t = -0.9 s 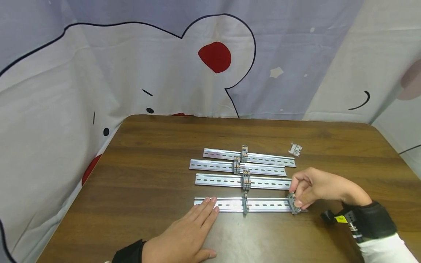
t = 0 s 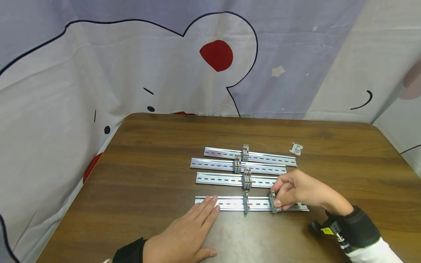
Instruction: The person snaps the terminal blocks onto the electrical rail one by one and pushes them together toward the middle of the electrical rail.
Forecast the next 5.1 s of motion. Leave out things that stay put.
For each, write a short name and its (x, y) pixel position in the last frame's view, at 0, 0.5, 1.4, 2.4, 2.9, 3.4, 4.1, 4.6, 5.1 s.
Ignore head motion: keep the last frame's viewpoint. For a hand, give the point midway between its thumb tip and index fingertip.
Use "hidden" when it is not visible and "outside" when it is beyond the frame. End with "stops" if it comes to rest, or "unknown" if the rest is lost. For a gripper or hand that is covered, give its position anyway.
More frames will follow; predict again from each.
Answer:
gray terminal block: (273, 202) (261, 202) (249, 202) stops
gray terminal block: (297, 149) (297, 149) (297, 149) (297, 149) (297, 149) (297, 149) (296, 149) (304, 150) (307, 152)
right hand: (270, 197) (259, 197) (247, 196) (245, 195) (266, 169) (300, 137) (294, 151) (304, 150) (302, 149)

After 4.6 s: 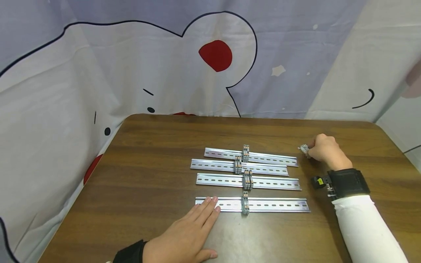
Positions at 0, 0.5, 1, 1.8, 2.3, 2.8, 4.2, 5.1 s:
gray terminal block: (305, 150) (308, 152) (309, 156) (310, 177) (304, 203) (303, 204) (302, 202) (284, 202)
right hand: (305, 150) (303, 149) (305, 152) (302, 170) (297, 193) (297, 195) (300, 196) (281, 197)

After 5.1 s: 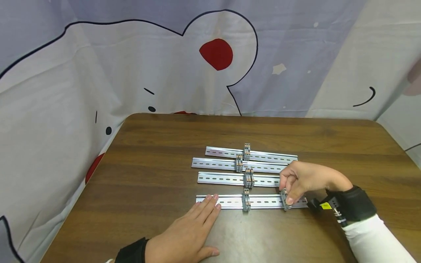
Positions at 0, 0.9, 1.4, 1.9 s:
gray terminal block: (285, 200) (256, 200) (251, 201) hidden
right hand: (282, 195) (258, 195) (252, 196) unknown

